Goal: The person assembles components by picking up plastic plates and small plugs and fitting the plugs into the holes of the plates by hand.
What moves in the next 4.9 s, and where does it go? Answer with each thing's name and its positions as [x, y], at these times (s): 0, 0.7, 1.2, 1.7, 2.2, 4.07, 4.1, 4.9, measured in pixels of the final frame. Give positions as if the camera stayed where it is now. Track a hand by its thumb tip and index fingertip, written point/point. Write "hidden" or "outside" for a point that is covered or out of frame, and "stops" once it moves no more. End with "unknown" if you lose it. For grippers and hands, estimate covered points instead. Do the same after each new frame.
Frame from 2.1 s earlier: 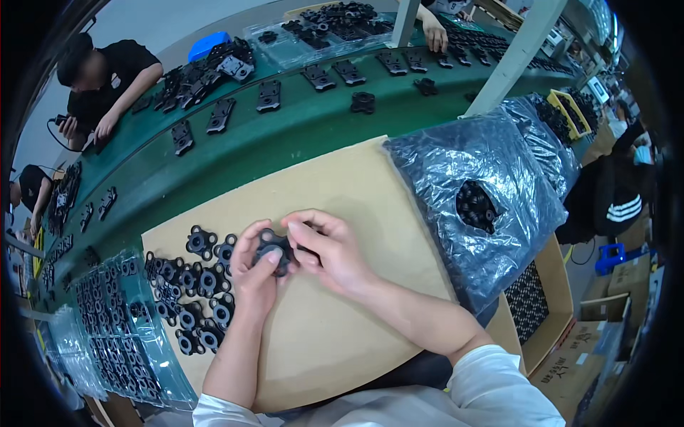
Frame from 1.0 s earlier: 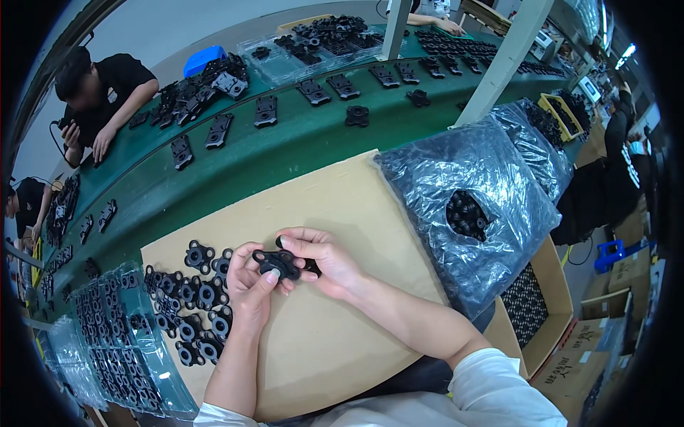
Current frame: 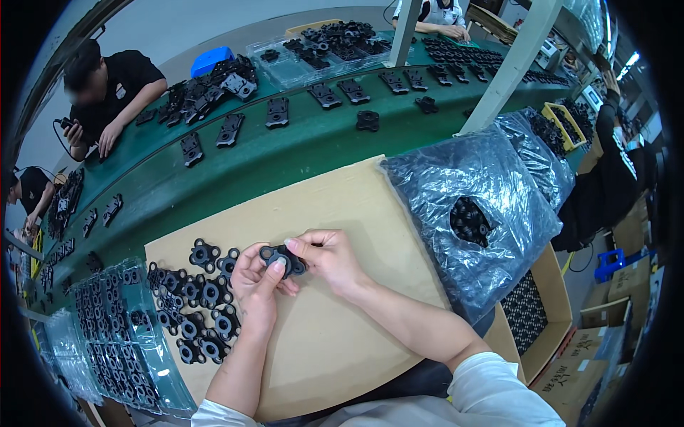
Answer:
black four-hole plastic plate: [282, 260] [273, 268] [265, 269] [280, 266] [283, 266] [277, 268] stops
handful of small black plugs: [317, 247] [320, 244] [317, 255] [317, 264] hidden [324, 260] stops
left hand: [279, 264]/[267, 246] [273, 270]/[261, 249] [271, 267]/[262, 245] [283, 272]/[272, 245] [298, 262]/[282, 238] [285, 268]/[273, 241] [285, 268]/[273, 241] [288, 261]/[279, 239]
right hand: [292, 243]/[288, 251] [320, 216]/[306, 220] [302, 234]/[291, 233] [295, 241]/[285, 242] [307, 236]/[301, 248] [304, 236]/[293, 239] stops

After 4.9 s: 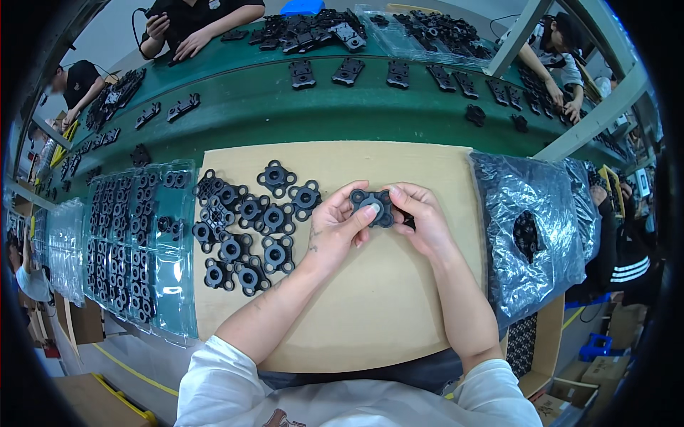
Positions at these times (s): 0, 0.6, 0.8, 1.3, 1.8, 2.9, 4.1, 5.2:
black four-hole plastic plate: [371, 207] [425, 100] stops
black four-hole plastic plate: [306, 199] [311, 194] [310, 195] [363, 212] [372, 214] [371, 220] [363, 216] [355, 212]
handful of small black plugs: [407, 219] [449, 183] [448, 184] [404, 201] [403, 223] [392, 227] [390, 224] [400, 215]
left hand: [371, 211]/[366, 187] [317, 206]/[313, 190] [315, 203]/[308, 188] [368, 224]/[364, 198] [375, 230]/[366, 188] [372, 232]/[361, 189] [363, 229]/[352, 186] [360, 229]/[359, 189]
right hand: [393, 190]/[386, 192] [456, 164]/[448, 155] [455, 167]/[450, 156] [411, 179]/[402, 175] [395, 193]/[384, 198] [388, 196]/[377, 207] [379, 200]/[370, 191] [394, 191]/[383, 184]

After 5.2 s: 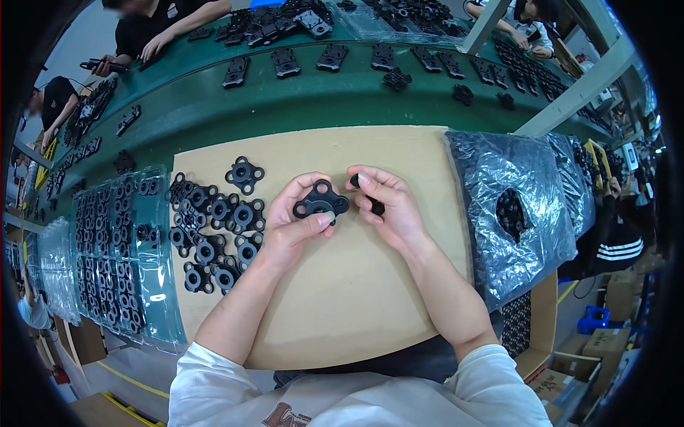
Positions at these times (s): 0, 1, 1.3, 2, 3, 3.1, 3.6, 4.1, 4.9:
black four-hole plastic plate: [321, 204] [354, 200] [356, 202] [326, 208] [337, 208] [346, 208] [346, 204] [323, 200] [326, 202]
handful of small black plugs: [373, 203] hidden hidden [387, 191] hidden hidden hidden [361, 191] [353, 183]
left hand: [330, 221]/[327, 179] [320, 210]/[312, 176] [327, 213]/[319, 180] [326, 211]/[327, 177] [323, 215]/[320, 183] [323, 213]/[321, 182] [325, 209]/[319, 181] [325, 201]/[316, 171] [327, 203]/[326, 178]
right hand: [364, 178]/[353, 171] [340, 190]/[331, 182] [346, 195]/[338, 192] [391, 171]/[374, 166] [352, 192]/[343, 193] [350, 191]/[342, 197] [343, 191]/[336, 199] [364, 168]/[354, 162] [359, 186]/[348, 174]

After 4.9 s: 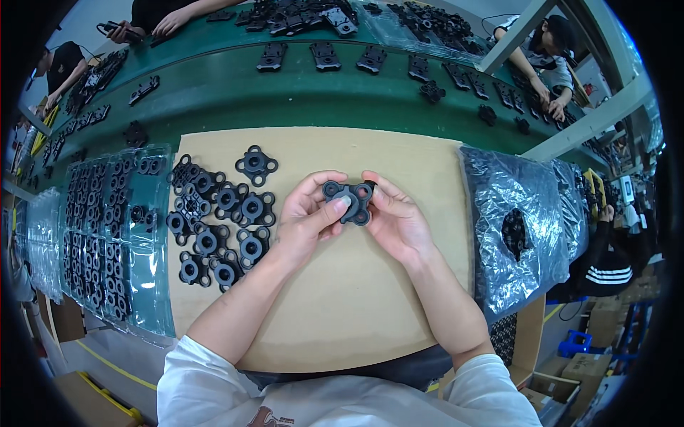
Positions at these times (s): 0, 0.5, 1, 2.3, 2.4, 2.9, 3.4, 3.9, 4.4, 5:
black four-hole plastic plate: [347, 202] [347, 202] [352, 202] [418, 98] stops
black four-hole plastic plate: [255, 164] [255, 164] [255, 164] [255, 164] [264, 172] [308, 191] [344, 221] [337, 210] [355, 188] [362, 205]
handful of small black plugs: hidden hidden hidden hidden hidden hidden hidden hidden [533, 198] [394, 201]
left hand: [343, 203]/[343, 177] [344, 204]/[341, 177] [352, 207]/[348, 179] [259, 182]/[251, 156] [267, 184]/[261, 161] [316, 207]/[316, 179] [354, 235]/[360, 213] [347, 220]/[352, 199] [355, 204]/[350, 169] [371, 224]/[360, 179]
right hand: [375, 190]/[365, 177] [364, 200]/[353, 195] [376, 187]/[365, 184] [405, 214]/[400, 192] [459, 223]/[455, 207] [509, 215]/[513, 203] [517, 220]/[517, 209] [526, 209]/[525, 203] [545, 185]/[544, 177] [395, 178]/[382, 173]

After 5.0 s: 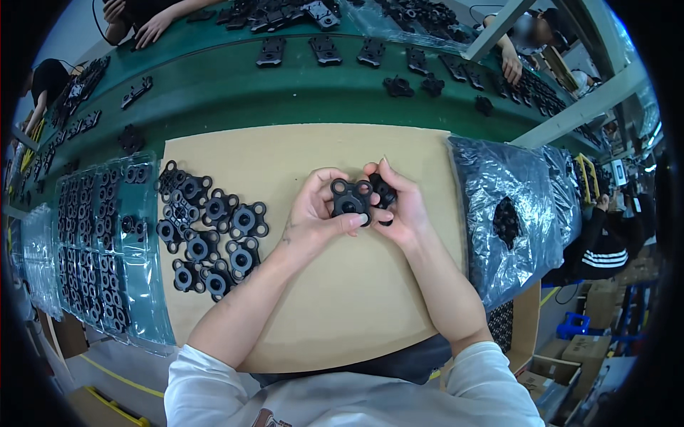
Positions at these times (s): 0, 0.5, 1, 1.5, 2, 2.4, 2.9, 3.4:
black four-hole plastic plate: [351, 202] [346, 201] [343, 199] [344, 197] [332, 193] stops
handful of small black plugs: [383, 195] [380, 204] [375, 207] [373, 206] [395, 191] [382, 200] [380, 208] [375, 213]
left hand: [360, 219]/[347, 175] [359, 219]/[343, 174] [352, 213]/[340, 175] [351, 209]/[340, 176] [343, 198]/[334, 159] [336, 202]/[334, 166] [338, 201]/[336, 171] [335, 198]/[332, 175]
right hand: [382, 171]/[369, 167] [375, 173]/[361, 171] [369, 176]/[357, 184] [365, 181]/[357, 186] [402, 157]/[387, 154] [385, 166]/[366, 166] [373, 177]/[359, 171] [364, 185]/[350, 182]

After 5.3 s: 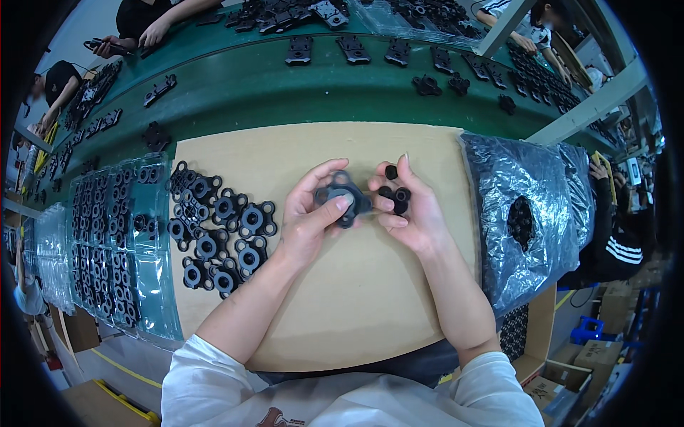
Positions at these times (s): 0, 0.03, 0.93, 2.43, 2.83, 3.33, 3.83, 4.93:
black four-hole plastic plate: [341, 199] [344, 199] [361, 200] [339, 195] [348, 187] [350, 189] [354, 194] [365, 200]
handful of small black plugs: [395, 196] [395, 197] [393, 211] [402, 195] [405, 196] [401, 193] [399, 195] [397, 210]
left hand: [344, 200]/[341, 161] [344, 201]/[341, 161] [360, 209]/[355, 175] [349, 200]/[343, 161] [349, 199]/[342, 160] [350, 201]/[343, 163] [353, 205]/[347, 166] [369, 214]/[360, 181]
right hand: [398, 169]/[386, 166] [397, 170]/[383, 166] [381, 183]/[371, 179] [404, 171]/[391, 160] [402, 170]/[390, 157] [400, 166]/[386, 164] [398, 168]/[382, 171] [396, 173]/[381, 185]

